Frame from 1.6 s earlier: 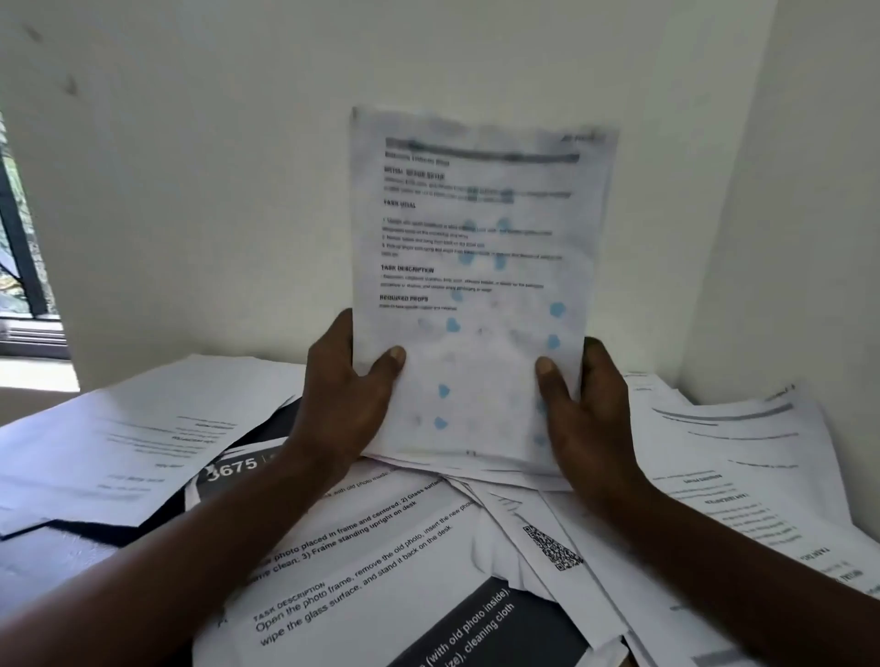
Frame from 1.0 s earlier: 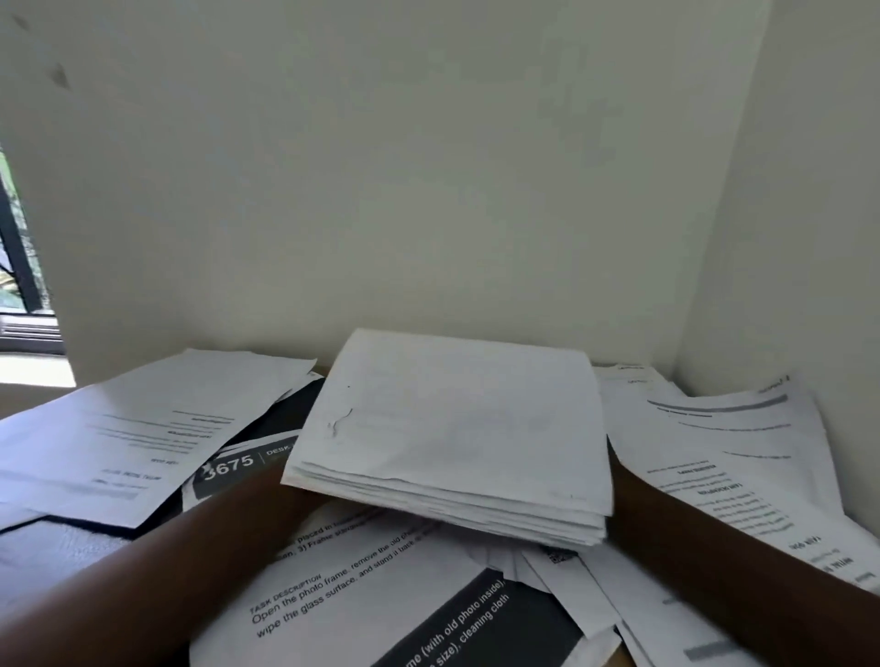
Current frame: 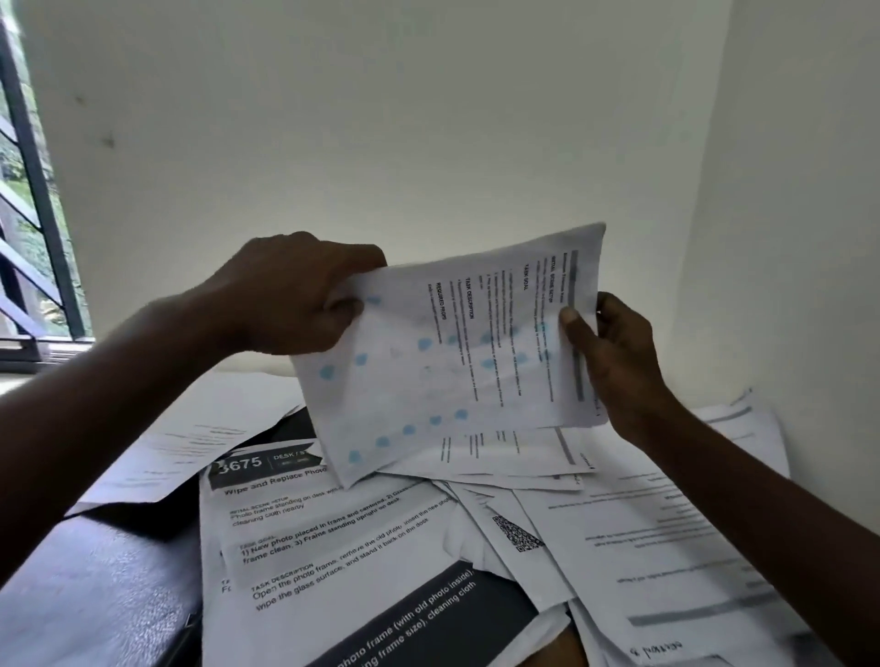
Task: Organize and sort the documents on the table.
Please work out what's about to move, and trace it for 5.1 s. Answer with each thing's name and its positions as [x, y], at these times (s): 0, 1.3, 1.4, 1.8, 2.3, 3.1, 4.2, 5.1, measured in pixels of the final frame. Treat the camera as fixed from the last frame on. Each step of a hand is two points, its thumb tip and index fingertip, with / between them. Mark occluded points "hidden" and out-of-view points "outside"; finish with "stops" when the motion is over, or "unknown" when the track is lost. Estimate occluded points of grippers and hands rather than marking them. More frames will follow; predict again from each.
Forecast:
thick paper stack with blue spots: [461, 351] [465, 407] [463, 401] [471, 387] [469, 343] [483, 345] [475, 456] [544, 508]
left hand: [357, 304]/[376, 283] [363, 403]/[367, 390] [363, 389]/[359, 380] [375, 393]/[368, 383] [338, 333]/[334, 309] [358, 344]/[347, 324] [387, 433]/[356, 401] [601, 373]/[583, 381]
right hand: [566, 307]/[562, 303] [559, 390]/[565, 380] [563, 382]/[568, 375] [573, 347]/[564, 356] [597, 303]/[604, 301] [615, 313]/[612, 307] [577, 392]/[573, 390] [620, 430]/[629, 429]

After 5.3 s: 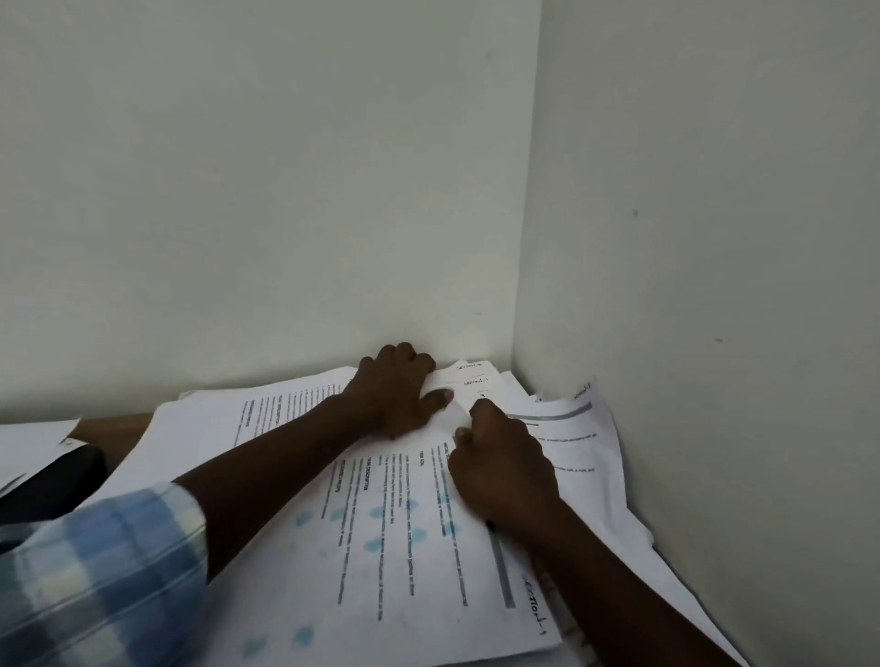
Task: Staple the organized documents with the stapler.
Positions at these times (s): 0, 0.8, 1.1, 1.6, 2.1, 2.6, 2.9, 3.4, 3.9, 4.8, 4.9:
thick paper stack with blue spots: [385, 550] [368, 556] [366, 562] [358, 565] [360, 569] [352, 570] [352, 582] [329, 585] [321, 583] hidden hidden
small blue and metal stapler: hidden [406, 381] [405, 351] [383, 361] [411, 393] [409, 387] [412, 397] [298, 361] [256, 409] [196, 434] [196, 434]
sparsely printed sheet with grey bar: [30, 451] [30, 451] [30, 451] [30, 451] [30, 451] [30, 451] [30, 451] [30, 451] [30, 451] outside outside
left hand: [445, 391]/[430, 370] [401, 392]/[389, 384] [407, 355]/[390, 360] [373, 360]/[391, 358] [403, 390]/[421, 387] [408, 384]/[418, 386] [414, 398]/[422, 404] [291, 368]/[303, 361] [249, 420]/[251, 407] outside unknown
right hand: [459, 432]/[470, 433] [466, 430]/[475, 436] [462, 430]/[474, 436] [460, 423]/[473, 434] [458, 414]/[469, 429] [431, 392]/[443, 401] [428, 412]/[466, 448] [437, 419]/[445, 429] [417, 421]/[427, 433] outside outside

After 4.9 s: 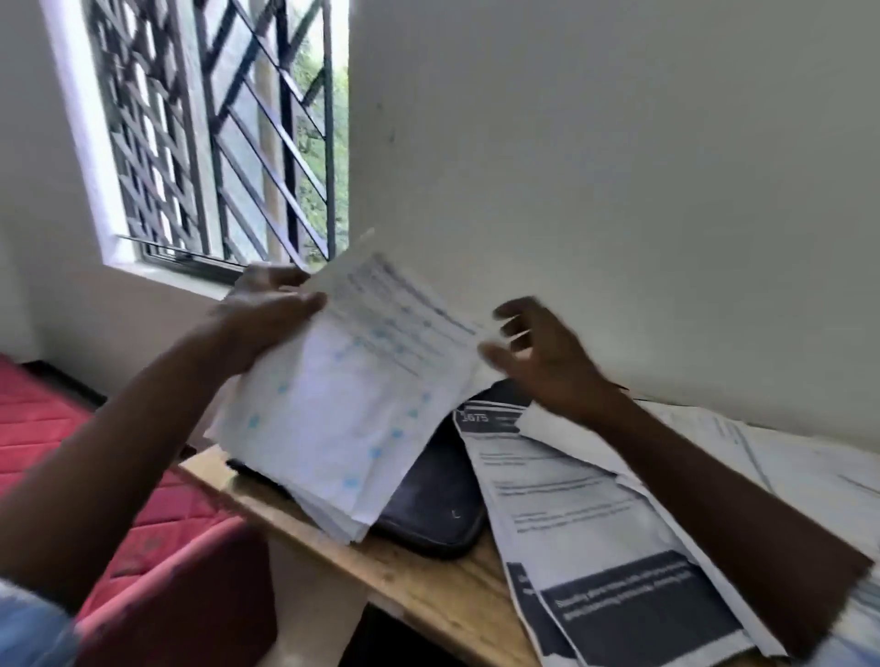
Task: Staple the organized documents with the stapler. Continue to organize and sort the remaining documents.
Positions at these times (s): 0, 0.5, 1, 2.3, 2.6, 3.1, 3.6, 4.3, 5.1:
thick paper stack with blue spots: [351, 392] [255, 471] [346, 444] [404, 387] stops
single sheet with blue spots: hidden [394, 386] [480, 306] [481, 411] [499, 397] [487, 378] [491, 376] [497, 411] [519, 443]
sparsely printed sheet with grey bar: [505, 358] [460, 362] [498, 306] [579, 400] [613, 415] [619, 422] [621, 426] [705, 439] [848, 596]
left hand: [333, 309]/[328, 300] [206, 405]/[206, 402] [299, 377]/[299, 365] [509, 360]/[511, 351] [493, 341]/[508, 336] [459, 324]/[486, 322] [468, 319]/[483, 319] [478, 347]/[469, 349] [513, 365]/[503, 370]
right hand: [477, 345]/[493, 319] [421, 395]/[420, 380] [544, 334]/[528, 311] [565, 445]/[577, 451] [600, 409]/[625, 440] [613, 442]/[627, 445] [617, 433]/[624, 432] [584, 447]/[597, 448] [699, 425]/[758, 446]

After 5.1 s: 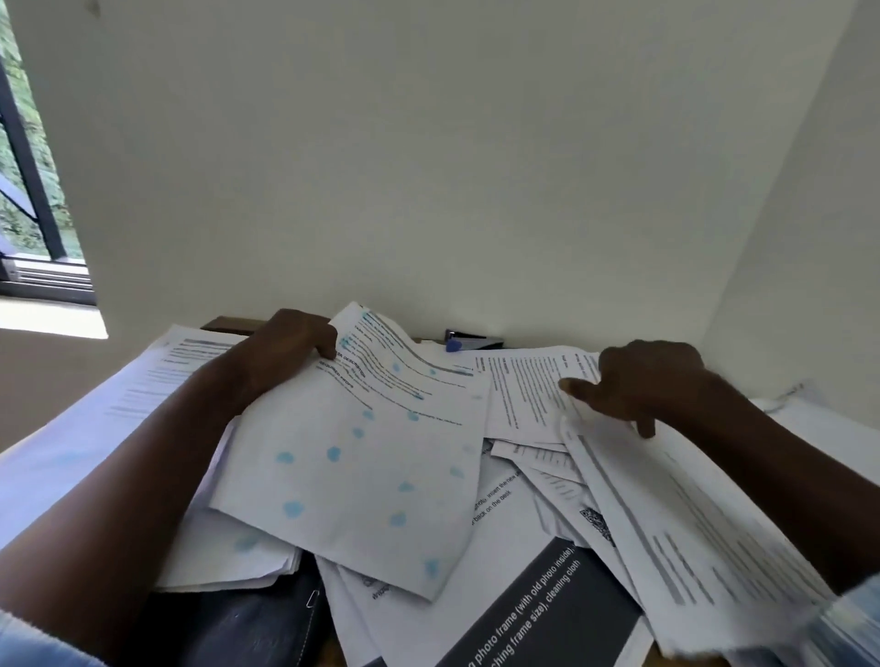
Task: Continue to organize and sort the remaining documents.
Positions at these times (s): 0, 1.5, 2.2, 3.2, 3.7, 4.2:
single sheet with blue spots: [371, 447] [410, 416] [393, 456] [622, 257] [729, 372] [566, 306]
sparsely printed sheet with grey bar: [694, 516] [648, 535] stops
densely printed sheet with grey bar: [529, 392] [608, 313] [434, 356] [687, 269] [756, 334] [633, 326]
printed sheet with folded corner: [536, 461] [536, 461] [536, 461] [536, 461] [556, 401] [476, 270]
left hand: [348, 348]/[337, 355] [368, 340]/[380, 333] [363, 296]/[373, 323] [419, 369]/[398, 382] [524, 454]/[536, 384] [445, 245]/[438, 231]
right hand: [558, 379]/[607, 386] [685, 212]/[668, 212] [453, 298]/[453, 288] [673, 340]/[672, 337] [695, 354]/[701, 369] [669, 352]/[669, 352]

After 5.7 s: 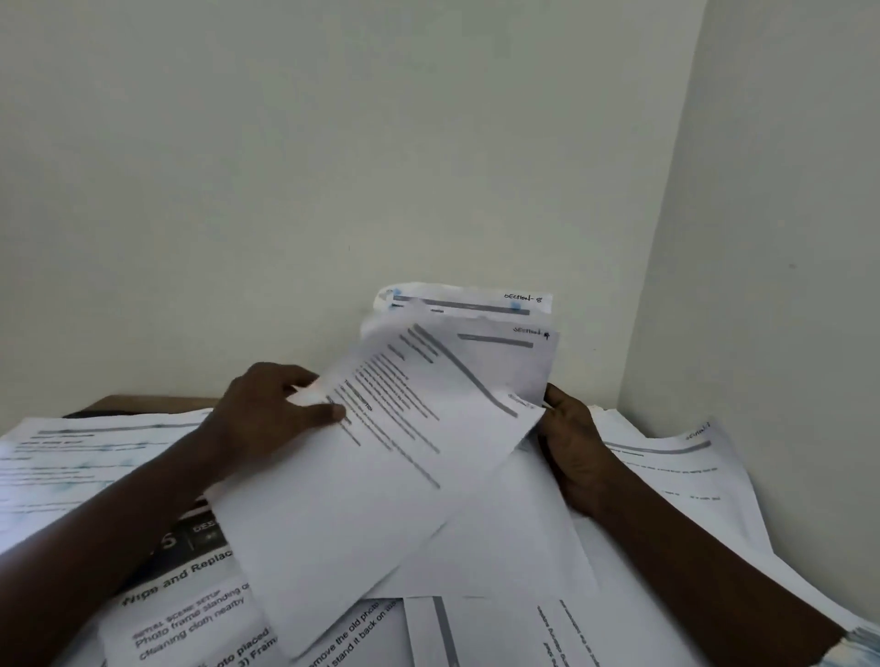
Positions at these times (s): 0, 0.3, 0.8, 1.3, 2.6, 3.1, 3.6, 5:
single sheet with blue spots: [461, 300] [486, 300] [451, 311] [455, 310] [628, 340] hidden hidden [634, 337]
densely printed sheet with grey bar: [502, 481] [449, 442] [436, 450] [441, 446] [521, 379] [548, 371] [547, 364] [526, 382]
printed sheet with folded corner: [371, 461] [224, 236] [159, 203] [226, 248] hidden hidden hidden hidden
3675 task sheet with black bands: [206, 605] [206, 605] [206, 605] [206, 605] [264, 664] outside outside outside
sheet with photos and QR code: hidden hidden hidden hidden [388, 469] [388, 469] [401, 412] [210, 602]
left hand: [347, 405]/[325, 385] [214, 316]/[210, 316] [182, 307]/[168, 288] [226, 331]/[221, 312] [356, 498]/[333, 468] [389, 441]/[349, 423] [402, 421]/[400, 409] [279, 417]/[249, 383]
right hand: [503, 400]/[502, 384] [504, 418]/[500, 393] [499, 418]/[488, 405] [499, 412]/[486, 401] [576, 407]/[579, 398] [602, 413]/[609, 409] [601, 410]/[608, 414] [588, 406]/[595, 395]

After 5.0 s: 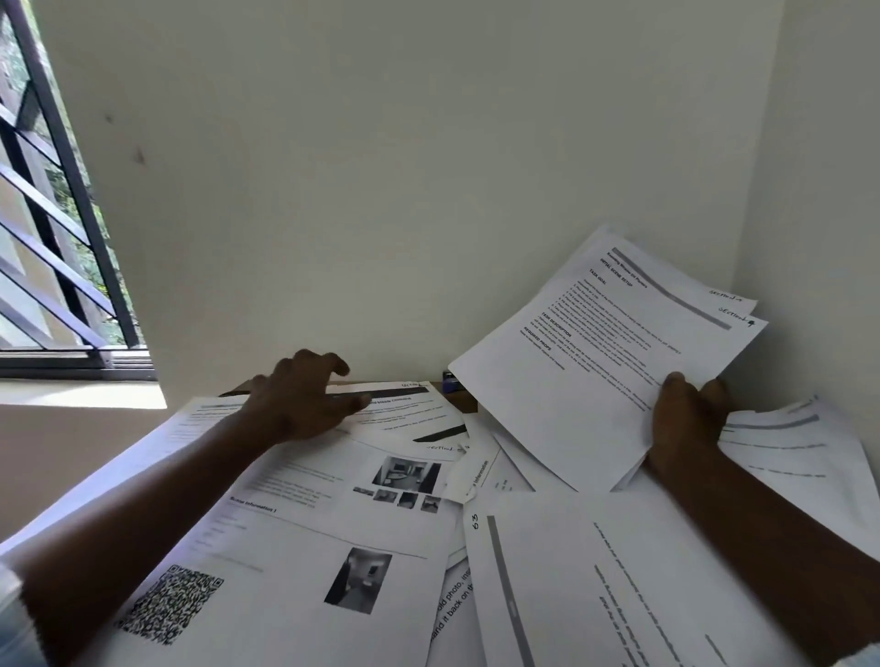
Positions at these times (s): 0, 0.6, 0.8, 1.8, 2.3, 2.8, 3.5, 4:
single sheet with blue spots: [729, 303] [727, 303] [728, 301] [685, 281] [683, 279] [733, 290] hidden hidden
densely printed sheet with grey bar: [605, 358] [605, 358] [603, 354] [589, 362] [584, 364] [603, 352] [674, 323] [632, 296]
sheet with narrow black header: [399, 410] [403, 409] [396, 388] [387, 380] [376, 386] [389, 407] hidden hidden
printed sheets with crumpled corner: [523, 465] [523, 465] [523, 465] [523, 465] [523, 465] [523, 465] [590, 432] [545, 391]
left hand: [371, 393]/[347, 366] [389, 415]/[367, 382] [361, 388]/[363, 384] [364, 372]/[371, 366] [343, 390]/[374, 362] [368, 380]/[375, 343] [541, 423]/[516, 414] [447, 368]/[462, 355]
right hand: [675, 380]/[685, 368] [670, 377]/[679, 371] [673, 375]/[688, 372] [656, 368]/[657, 364] [653, 370]/[654, 367] [671, 366]/[673, 366] [698, 361]/[686, 347] [681, 330]/[672, 316]

